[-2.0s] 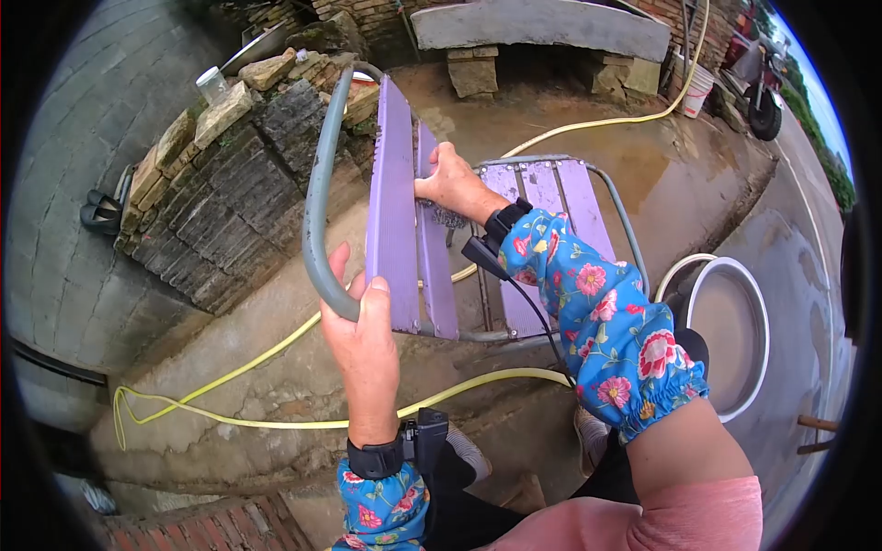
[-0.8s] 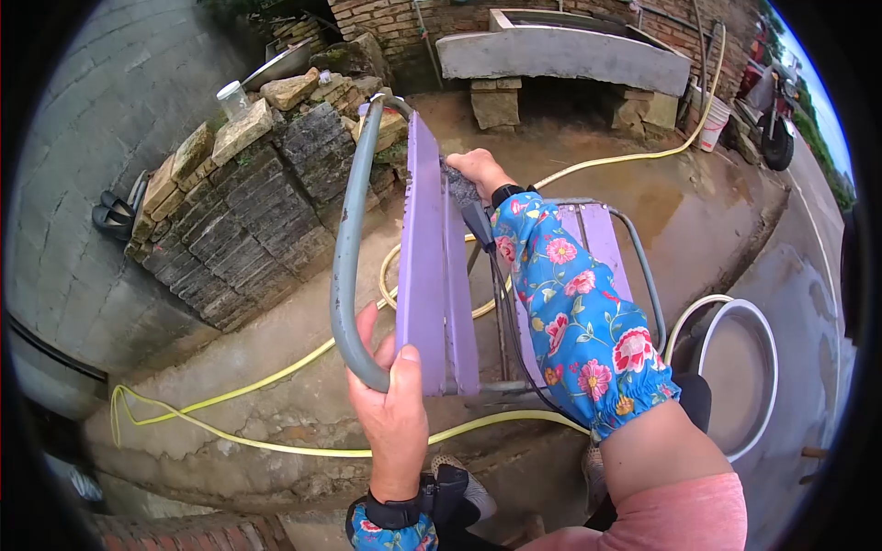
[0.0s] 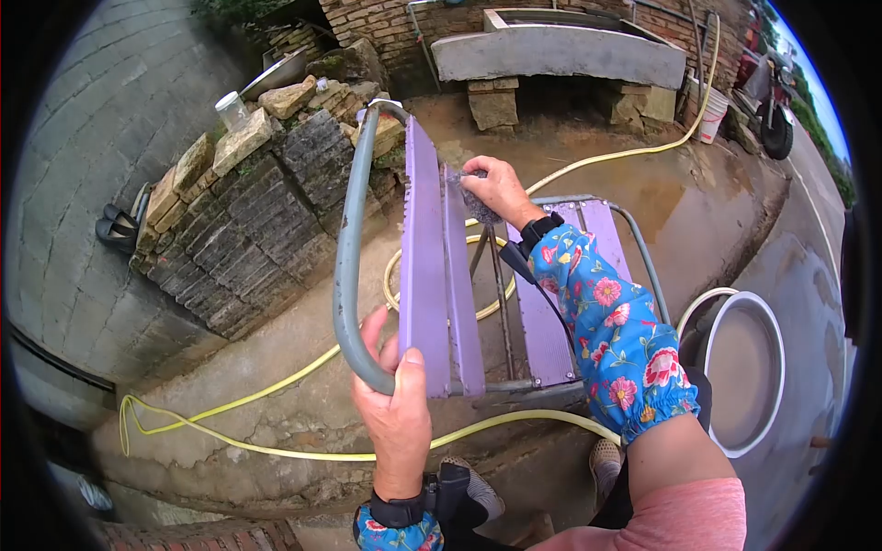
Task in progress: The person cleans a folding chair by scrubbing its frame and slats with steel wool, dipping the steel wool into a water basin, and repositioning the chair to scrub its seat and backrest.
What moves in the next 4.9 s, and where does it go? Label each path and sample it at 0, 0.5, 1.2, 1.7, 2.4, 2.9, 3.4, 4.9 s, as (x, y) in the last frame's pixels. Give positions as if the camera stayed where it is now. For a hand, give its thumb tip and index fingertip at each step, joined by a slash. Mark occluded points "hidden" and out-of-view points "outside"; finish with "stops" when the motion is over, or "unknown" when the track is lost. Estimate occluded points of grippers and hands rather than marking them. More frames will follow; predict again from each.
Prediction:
steel wool scrubber: (477, 201) (470, 179) (455, 179) (449, 163) (480, 228) (464, 201) (465, 212) (466, 227)
left hand: (413, 355)/(379, 311) (412, 354)/(388, 315) (418, 351)/(393, 315) (416, 351)/(386, 316) (415, 354)/(398, 317) (414, 351)/(396, 317) (415, 354)/(399, 320) (420, 351)/(406, 318)
right hand: (463, 180)/(466, 172) (453, 161)/(449, 152) (448, 181)/(448, 162) (436, 166)/(452, 155) (453, 222)/(453, 212) (434, 179)/(446, 173) (433, 193)/(446, 189) (439, 211)/(443, 204)

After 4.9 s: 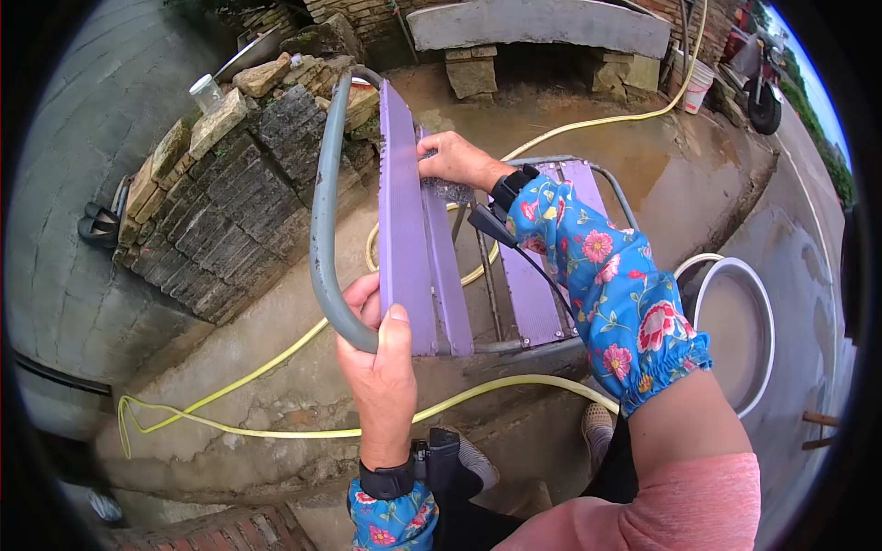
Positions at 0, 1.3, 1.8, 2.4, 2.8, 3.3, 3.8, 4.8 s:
purple slatted folding chair: (458, 237) (484, 296) (481, 294) (490, 280) (494, 277) (495, 280) (492, 284) (499, 281)
steel wool scrubber: (442, 187) (479, 351) (472, 307) (439, 308) (440, 331) (437, 314) (432, 351) (452, 341)
left hand: (395, 309)/(380, 275) (393, 303)/(375, 273) (394, 306)/(377, 276) (384, 303)/(378, 275) (386, 301)/(380, 273) (377, 303)/(385, 278) (340, 320)/(379, 271) (342, 318)/(372, 271)
right hand: (415, 172)/(419, 166) (443, 337)/(436, 318) (462, 298)/(463, 277) (431, 309)/(437, 287) (436, 338)/(440, 313) (431, 319)/(437, 297) (431, 354)/(432, 335) (451, 347)/(451, 325)

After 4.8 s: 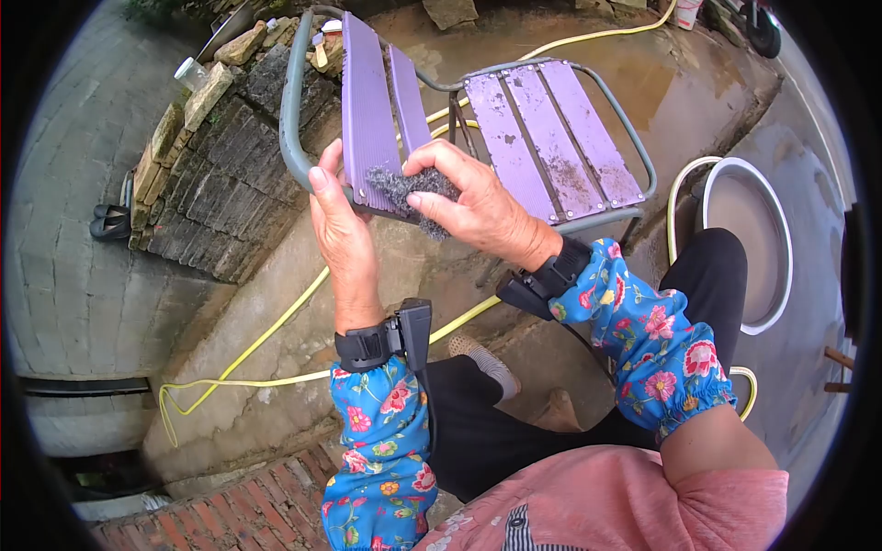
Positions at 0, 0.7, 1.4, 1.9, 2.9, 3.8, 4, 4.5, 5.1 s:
purple slatted folding chair: (452, 129) (453, 146) (411, 199) (406, 225) (425, 213) (434, 212) (439, 205) (449, 190) (460, 172)
steel wool scrubber: (418, 191) (482, 146) (507, 198) (494, 225) (489, 247) (539, 200) (513, 220) (581, 205) (609, 168)
left hand: (307, 170)/(341, 146) (346, 162)/(346, 145) (341, 162)/(350, 144) (339, 173)/(351, 160) (343, 173)/(347, 153) (342, 170)/(345, 152) (344, 165)/(346, 146) (345, 163)/(338, 144) (391, 177)/(389, 172)
right hand: (418, 198)/(413, 175) (488, 153)/(480, 138) (506, 200)/(506, 196) (494, 227)/(490, 219) (478, 229)/(478, 223) (543, 201)/(541, 189) (511, 228)/(514, 216) (584, 206)/(586, 197) (612, 167)/(610, 160)

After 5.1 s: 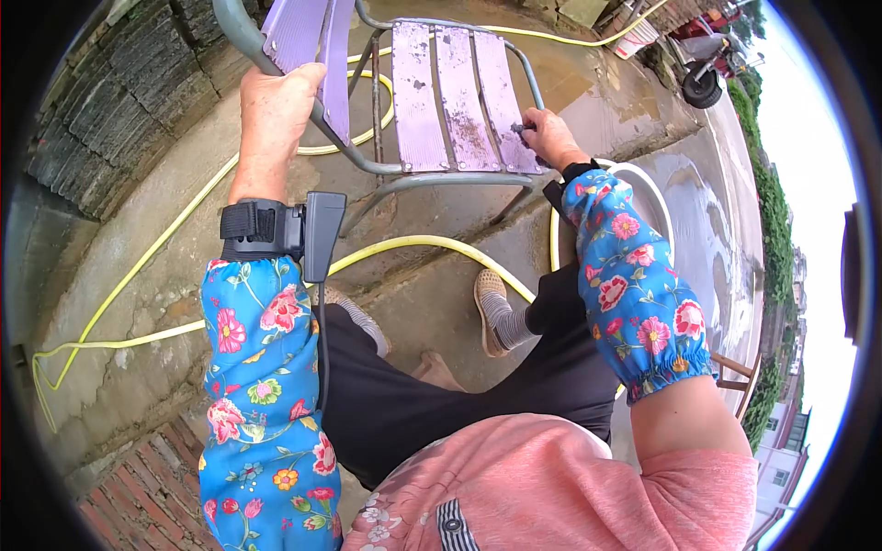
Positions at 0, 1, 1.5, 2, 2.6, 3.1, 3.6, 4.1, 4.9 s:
purple slatted folding chair: (394, 80) (360, 89) (339, 97) (337, 84) (322, 71) (331, 68) (331, 76) (311, 93) (310, 89)
steel wool scrubber: (522, 134) (450, 138) (455, 136) (429, 130) (434, 63) (436, 122) (444, 136) (389, 142) (373, 145)
left hand: (318, 66)/(315, 63) (279, 44)/(280, 36) (270, 46)/(269, 27) (268, 47)/(263, 25) (276, 42)/(277, 29) (274, 38)/(277, 29) (279, 33)/(274, 12) (265, 45)/(263, 27) (264, 45)/(263, 25)
right hand: (526, 133)/(525, 127) (458, 147)/(447, 129) (466, 125)/(483, 112) (440, 141)/(434, 122) (443, 66)/(431, 60) (447, 128)/(433, 118) (453, 148)/(441, 137) (399, 145)/(386, 136) (385, 147)/(372, 138)

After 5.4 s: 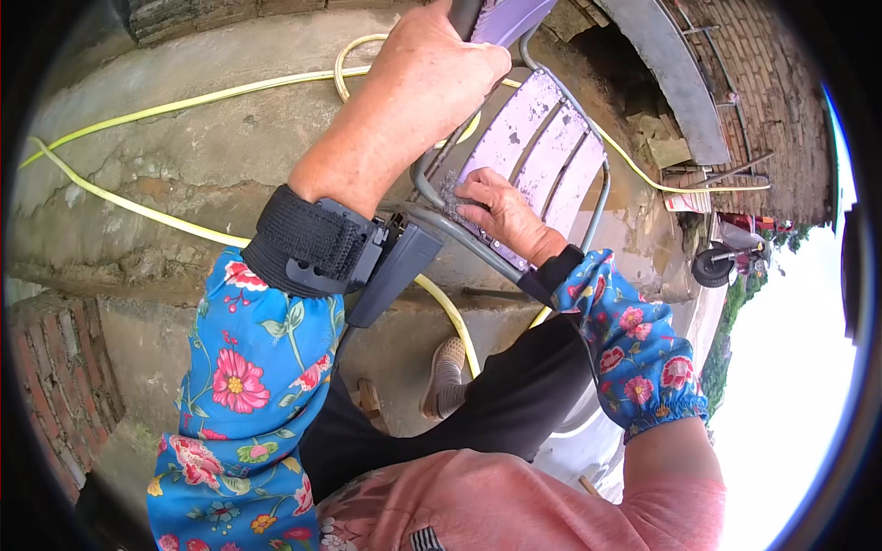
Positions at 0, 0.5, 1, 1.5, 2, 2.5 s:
purple slatted folding chair: (493, 117) (502, 100) (505, 99) (532, 79) (543, 73) (553, 78)
steel wool scrubber: (459, 200) (461, 170) (525, 80) (535, 74) (513, 96) (494, 124)
left hand: (501, 45)/(503, 16) (503, 53)/(495, 47) (501, 52)/(489, 52) (510, 49)/(508, 43) (506, 55)/(507, 32) (502, 59)/(507, 35)
right hand: (465, 211)/(461, 194) (470, 187)/(464, 170) (522, 92)/(525, 80) (529, 80)/(530, 72) (518, 105)/(517, 96) (503, 134)/(503, 122)

